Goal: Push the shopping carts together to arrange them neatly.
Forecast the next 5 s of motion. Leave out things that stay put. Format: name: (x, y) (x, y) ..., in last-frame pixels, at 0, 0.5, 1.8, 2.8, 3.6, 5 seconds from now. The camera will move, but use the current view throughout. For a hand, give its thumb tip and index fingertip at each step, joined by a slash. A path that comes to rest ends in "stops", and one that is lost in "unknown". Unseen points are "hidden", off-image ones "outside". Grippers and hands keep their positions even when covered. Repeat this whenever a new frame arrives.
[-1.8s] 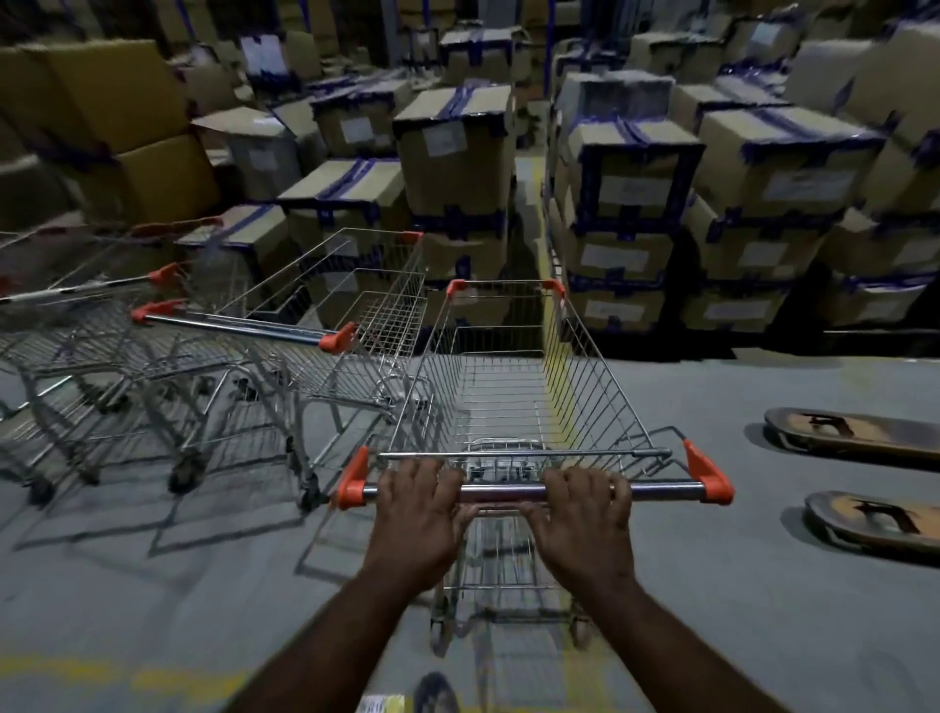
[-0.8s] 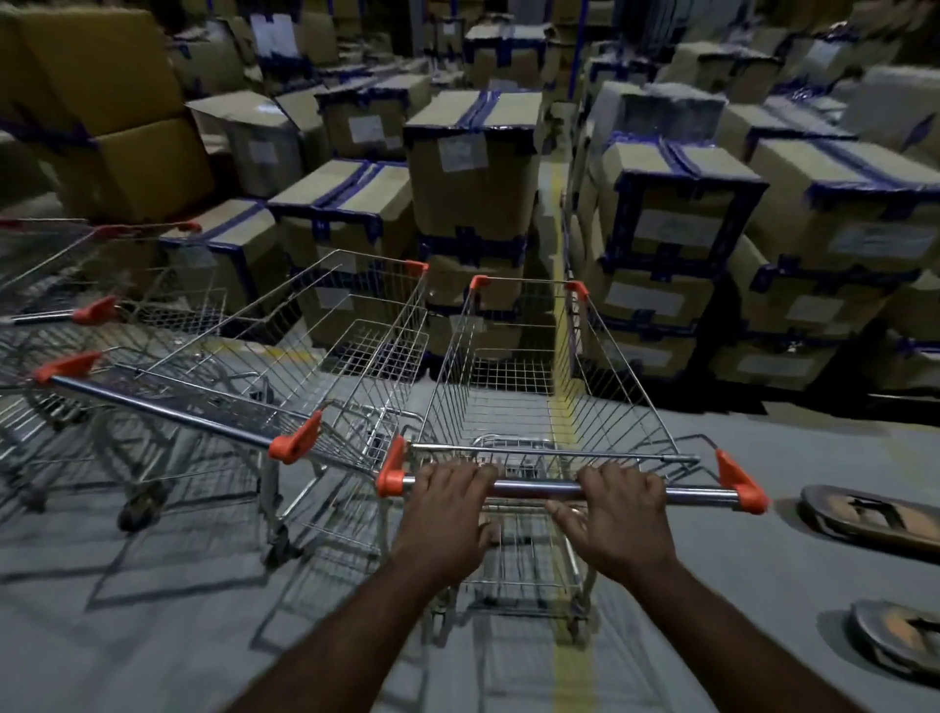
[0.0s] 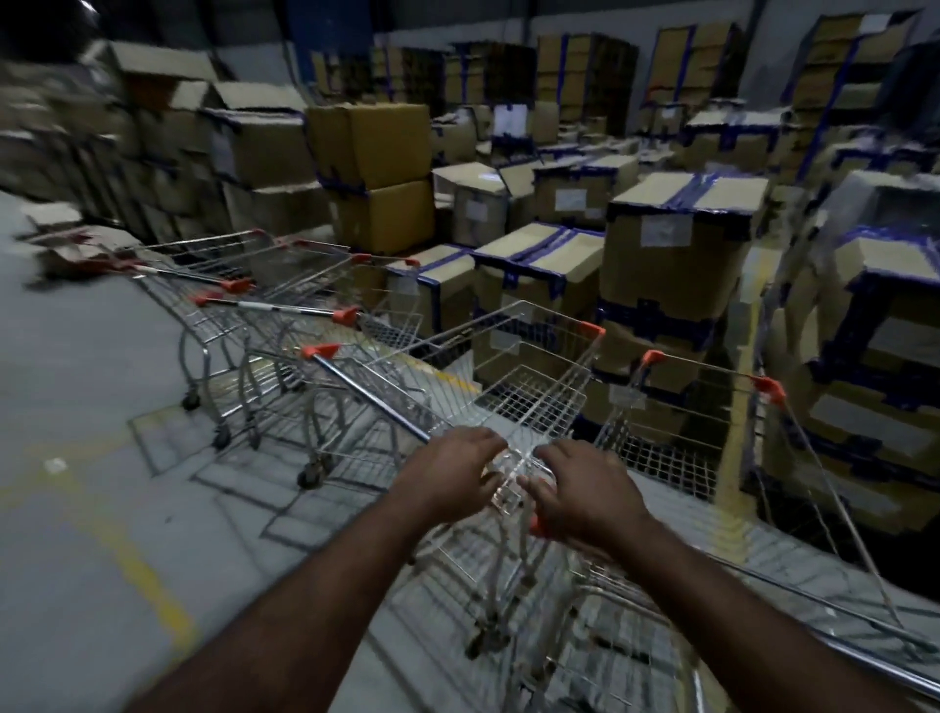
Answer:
wire shopping cart with labeled handle: (206, 282) (206, 282) (206, 282) (182, 272) (186, 286) (138, 297)
left hand: (506, 471)/(507, 439) (126, 393)/(126, 347) outside (37, 235)/(45, 220) (52, 262)/(56, 260) outside
right hand: (522, 472)/(530, 447) (163, 373)/(186, 339) outside (49, 247)/(71, 244) (46, 266)/(64, 268) outside/(14, 288)

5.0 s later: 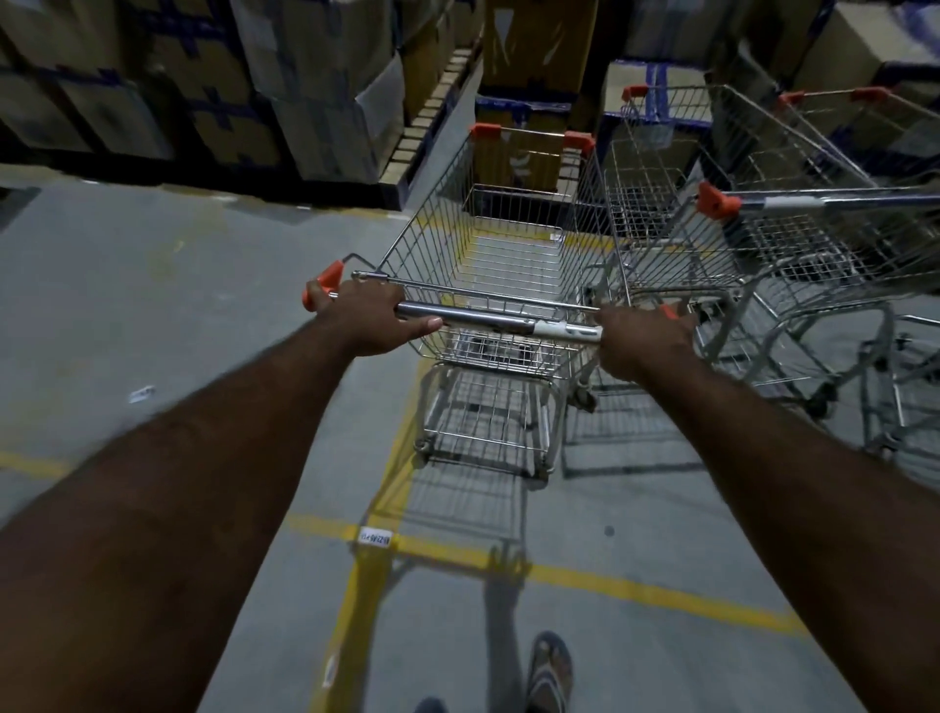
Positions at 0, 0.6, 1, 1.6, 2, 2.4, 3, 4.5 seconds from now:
wire shopping cart with labeled handle: (502, 262) (482, 294) (482, 313) (483, 357) (497, 383) (486, 397) (486, 415) (484, 420)
left hand: (441, 319)/(399, 319) (417, 364)/(375, 363) (416, 392)/(374, 382) (411, 461)/(365, 436) (415, 509)/(365, 473) (408, 520)/(355, 484) (389, 543)/(344, 494) (393, 553)/(344, 512)
right hand: (610, 348)/(604, 326) (605, 391)/(592, 372) (609, 425)/(597, 395) (617, 488)/(610, 457) (640, 517)/(624, 490) (639, 539)/(618, 505) (629, 579)/(611, 542) (626, 581)/(614, 533)

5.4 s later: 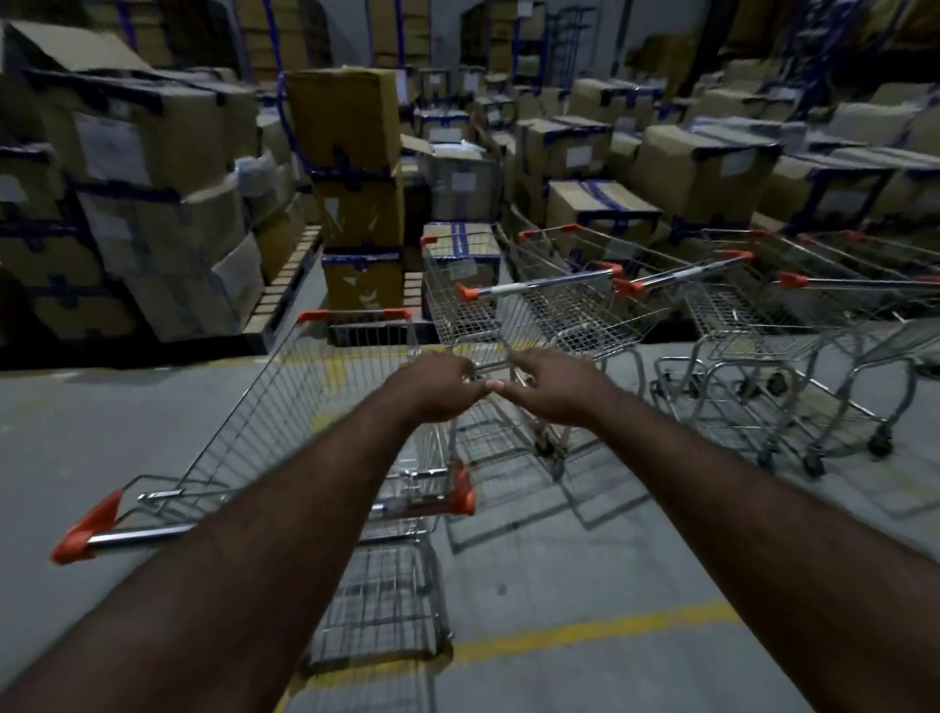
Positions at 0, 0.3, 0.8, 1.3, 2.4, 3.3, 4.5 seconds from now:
wire shopping cart with one orange front corner: (485, 294) (485, 294) (485, 294) (488, 311) (476, 307) (469, 318) (485, 350)
left hand: (495, 382)/(467, 379) (535, 325)/(507, 324) (532, 281)/(510, 284) (528, 291)/(506, 281) (473, 293)/(475, 294) (504, 305)/(479, 300) (478, 371)/(474, 359)
right hand: (488, 381)/(508, 354) (534, 321)/(548, 300) (553, 276)/(562, 266) (559, 276)/(561, 272) (596, 299)/(577, 264) (579, 287)/(577, 287) (642, 346)/(631, 340)

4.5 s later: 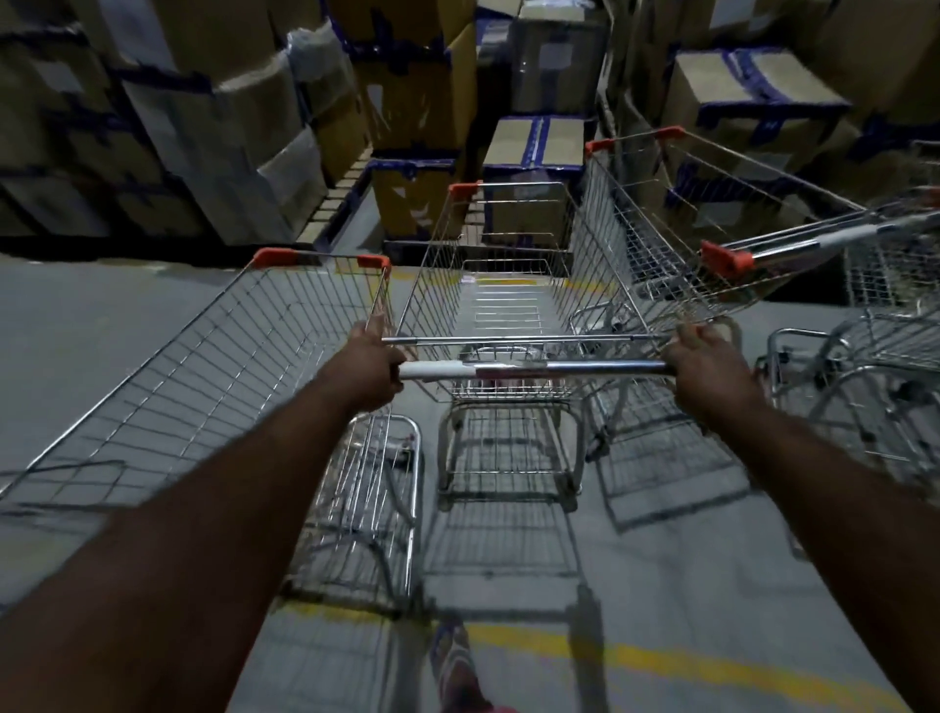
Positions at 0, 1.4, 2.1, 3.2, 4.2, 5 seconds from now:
wire shopping cart with one orange front corner: (507, 309) (505, 411) (504, 428) (523, 443) (527, 440) (529, 431)
left hand: (399, 386)/(406, 363) (312, 572)/(325, 539) (288, 618)/(309, 571) (250, 674)/(268, 629) (247, 663)/(266, 606) (254, 661)/(269, 611)
right hand: (685, 377)/(672, 361) (774, 623)/(742, 585) (791, 690)/(755, 641) outside outside outside

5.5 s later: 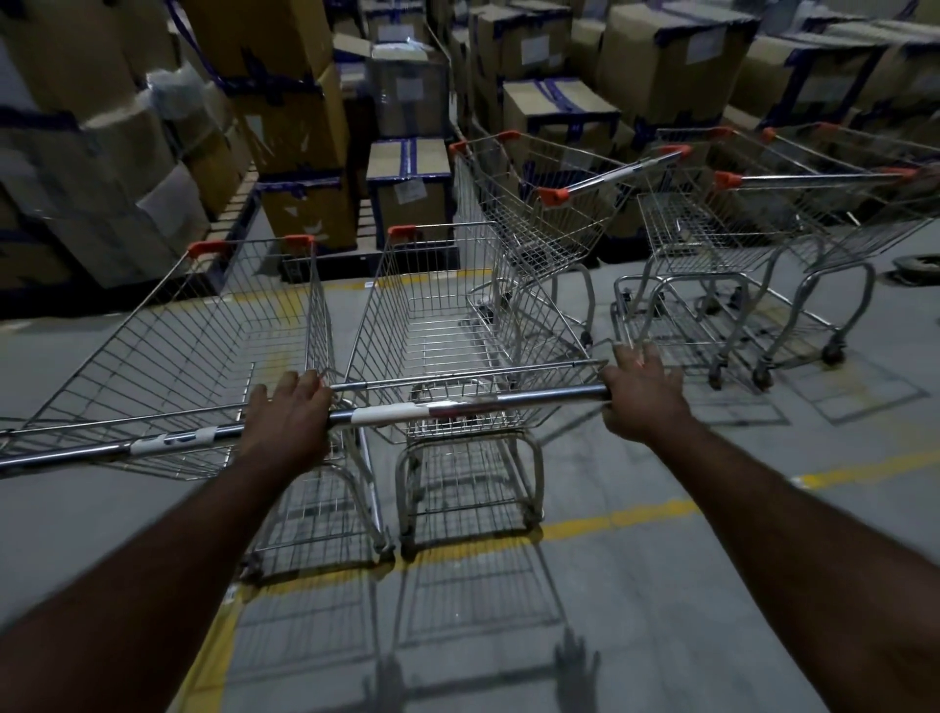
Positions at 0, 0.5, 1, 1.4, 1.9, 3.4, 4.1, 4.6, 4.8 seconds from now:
wire shopping cart with one orange front corner: (452, 341) (430, 331) stops
wire shopping cart with white-banded handle: (540, 206) (540, 206) (540, 206) (540, 206) (554, 194) (560, 228) (573, 247) (586, 265) (591, 270)
left hand: (324, 432)/(324, 395) (497, 425)/(486, 379) (626, 290)/(608, 273) (655, 191)/(630, 185) (622, 179)/(596, 181) (600, 222)/(595, 225) (605, 261)/(596, 256) (610, 288)/(597, 277) (618, 300)/(606, 288)
right hand: (609, 411)/(602, 378) (545, 393)/(555, 363) (629, 271)/(629, 248) (677, 194)/(682, 174) (642, 166)/(641, 158) (672, 200)/(682, 208) (731, 233)/(729, 231) (759, 248)/(758, 249) (776, 256)/(776, 256)

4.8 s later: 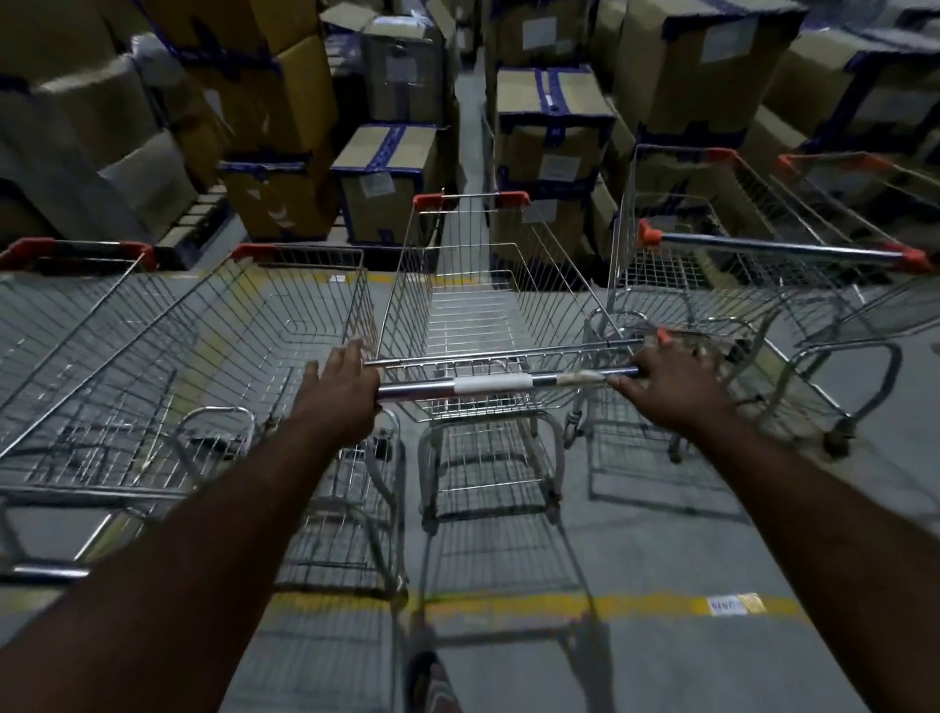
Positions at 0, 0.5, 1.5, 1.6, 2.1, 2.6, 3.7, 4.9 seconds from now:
wire shopping cart with white-banded handle: (482, 319) (486, 345) (475, 385) (475, 388) (475, 407) (481, 426) (489, 444) (487, 440)
left hand: (378, 402)/(374, 381) (359, 456)/(350, 426) (346, 512)/(329, 455) (344, 518)/(326, 456) (314, 542)/(309, 483) (277, 578)/(285, 509) (266, 596)/(281, 533) (293, 578)/(312, 522)
right hand: (610, 374)/(628, 368) (620, 426)/(643, 429) (636, 489)/(655, 476) (637, 494)/(656, 476) (647, 527)/(668, 507) (657, 583)/(680, 553) (675, 638)/(696, 602) (612, 615)/(631, 533)

